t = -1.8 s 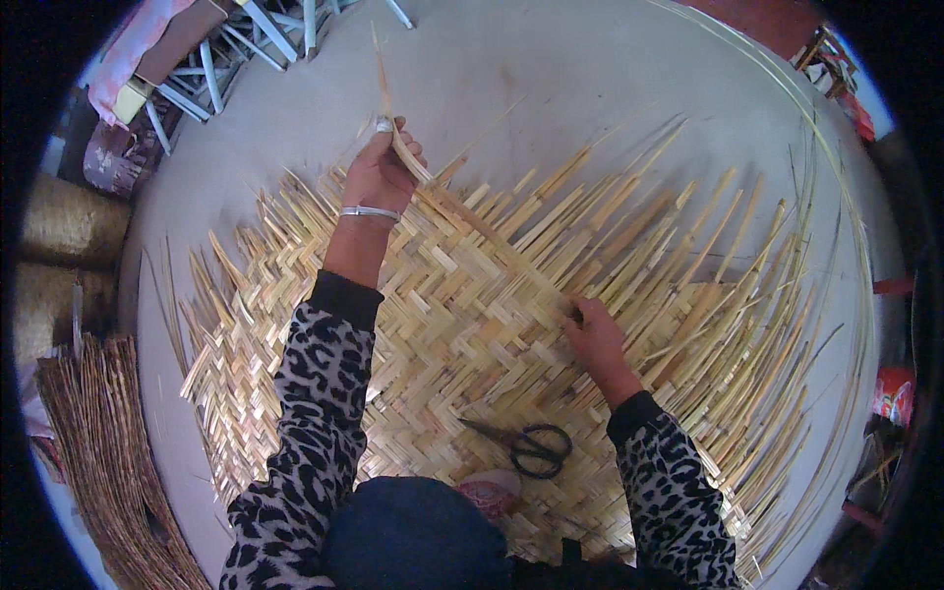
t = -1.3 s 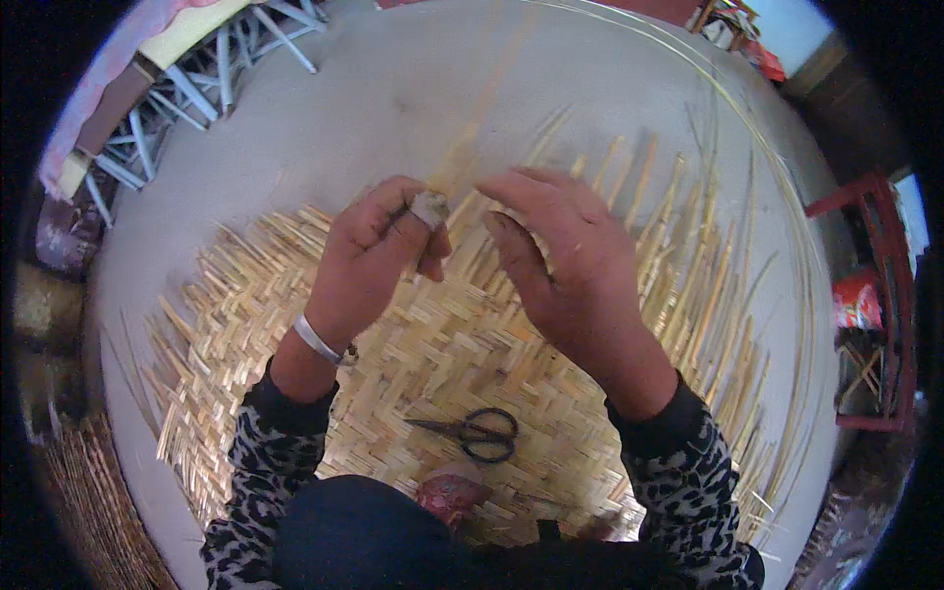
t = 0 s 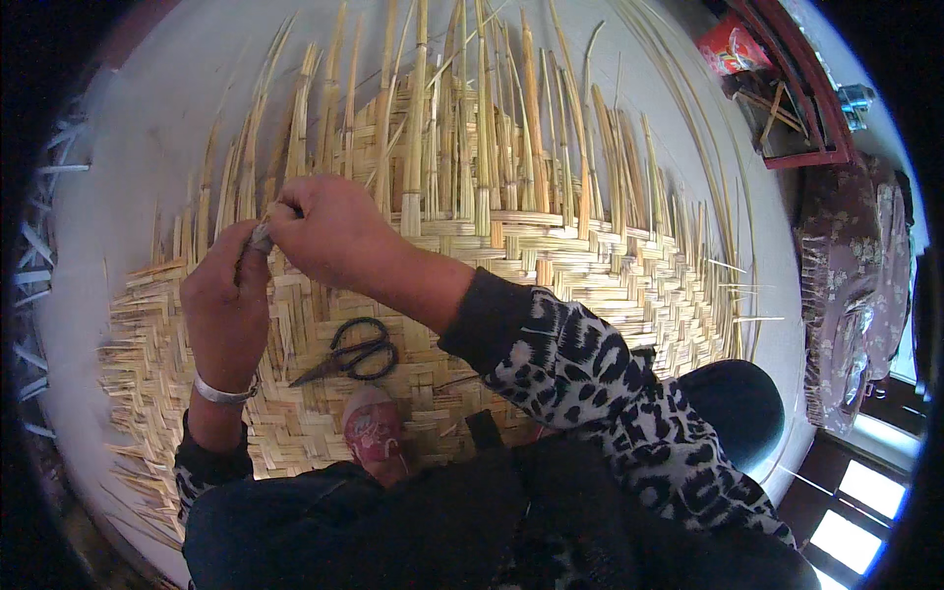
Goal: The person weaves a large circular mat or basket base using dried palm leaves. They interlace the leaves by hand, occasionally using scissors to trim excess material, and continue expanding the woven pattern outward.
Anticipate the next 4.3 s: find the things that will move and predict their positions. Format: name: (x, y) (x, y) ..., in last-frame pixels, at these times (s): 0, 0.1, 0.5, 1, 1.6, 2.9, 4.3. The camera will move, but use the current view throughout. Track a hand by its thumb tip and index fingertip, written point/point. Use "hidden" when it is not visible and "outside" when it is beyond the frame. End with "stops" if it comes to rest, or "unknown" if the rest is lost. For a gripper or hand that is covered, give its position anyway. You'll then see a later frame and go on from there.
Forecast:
flat dried leaf strip: (270, 211) (267, 211) (280, 231) (269, 245) (258, 239) (209, 259) hidden
left hand: (254, 248)/(256, 224) (248, 248)/(250, 225) (266, 257)/(270, 246) (257, 272)/(260, 260) (257, 263)/(261, 254) (97, 234)/(103, 227) (275, 197)/(260, 200)
right hand: (280, 214)/(295, 220) (275, 217)/(293, 221) (284, 238)/(300, 245) (288, 259)/(308, 251) (283, 256)/(307, 245) (322, 280)/(321, 265) (284, 214)/(299, 212)

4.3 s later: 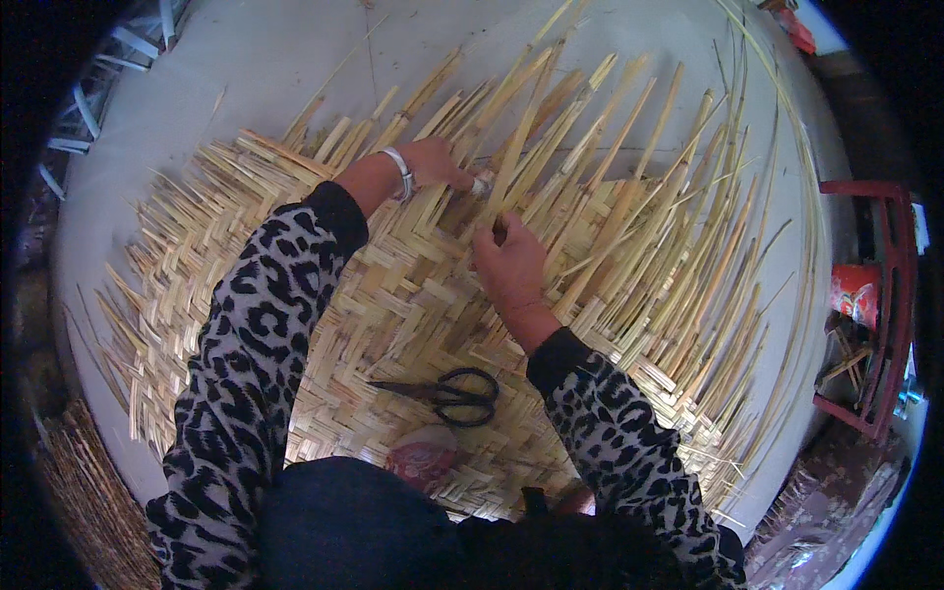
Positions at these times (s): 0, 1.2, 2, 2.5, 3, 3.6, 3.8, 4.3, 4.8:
flat dried leaf strip: hidden (384, 186) (334, 163) (326, 165) (326, 165) (335, 140) (329, 147) (330, 166) (330, 166)
left hand: (472, 190)/(444, 170) (375, 178)/(382, 159) (341, 163)/(354, 148) (391, 161)/(382, 151) (385, 180)/(381, 157) (356, 158)/(363, 142) (349, 166)/(355, 154) (348, 217)/(332, 184) (423, 280)/(424, 247)
right hand: (480, 225)/(491, 230) (469, 239)/(471, 228) (389, 189)/(400, 185) (398, 172)/(412, 171) (406, 179)/(411, 176) (409, 194)/(406, 183) (407, 209)/(401, 192) (434, 343)/(415, 318) (569, 399)/(562, 388)

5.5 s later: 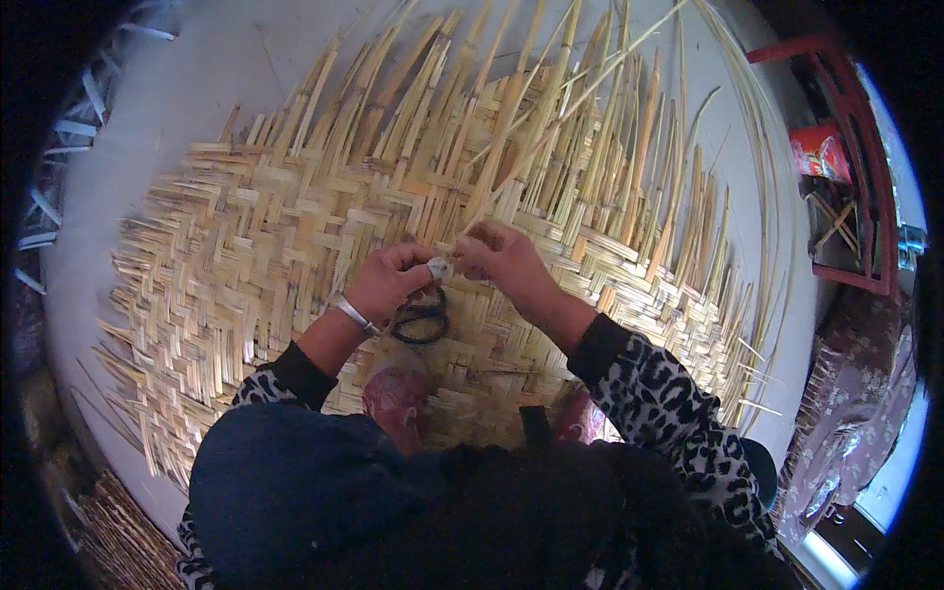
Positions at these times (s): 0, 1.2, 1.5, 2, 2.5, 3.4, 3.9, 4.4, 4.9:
long tapered dried leaf strip: (524, 159) (492, 164) (492, 163) (508, 157) (518, 177) (525, 195) (555, 201) (562, 201) (600, 232)
left hand: (434, 269)/(440, 265) (428, 293)/(431, 286) (434, 283)/(424, 281) (432, 291)/(423, 302) (439, 304)/(443, 307) (406, 351)/(412, 349) (350, 385)/(355, 382) (292, 352)/(297, 345) (243, 308)/(250, 297)
right hand: (460, 242)/(460, 245) (441, 264)/(437, 259) (438, 265)/(442, 259) (451, 238)/(463, 242) (477, 214)/(478, 212) (533, 169)/(535, 168) (614, 142)/(613, 140) (709, 134)/(708, 134) (788, 219)/(785, 220)

